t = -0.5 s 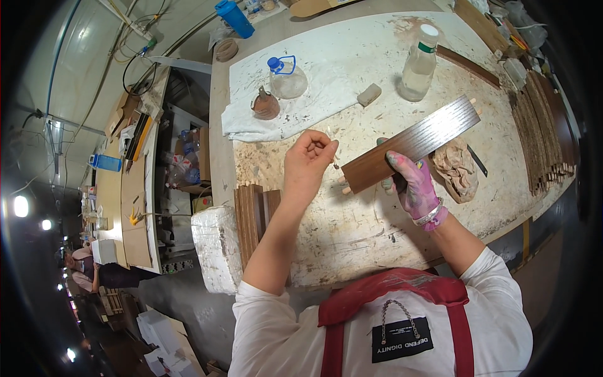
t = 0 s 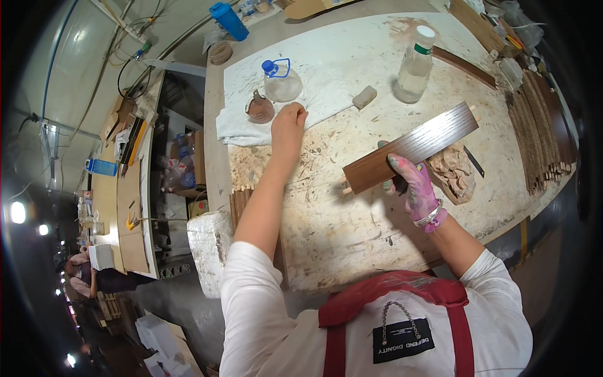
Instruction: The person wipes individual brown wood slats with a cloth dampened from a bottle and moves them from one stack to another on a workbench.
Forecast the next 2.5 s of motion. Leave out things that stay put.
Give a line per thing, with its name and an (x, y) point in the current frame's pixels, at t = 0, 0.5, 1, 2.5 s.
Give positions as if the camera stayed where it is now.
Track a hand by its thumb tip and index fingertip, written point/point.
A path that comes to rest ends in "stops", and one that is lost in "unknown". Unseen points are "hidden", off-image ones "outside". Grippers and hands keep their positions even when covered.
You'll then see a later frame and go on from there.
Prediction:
brown wood slat: (411, 148) (375, 168) (300, 161) (295, 181)
crumpled tan cloth: (453, 173) (453, 173) (445, 167) (396, 264)
left hand: (305, 114)/(301, 114) (376, 167)/(390, 170) (266, 150)/(313, 147) (268, 184)/(305, 169)
right hand: (394, 155)/(382, 158) (365, 194)/(356, 197) (431, 165)/(428, 147) (390, 235)/(384, 201)

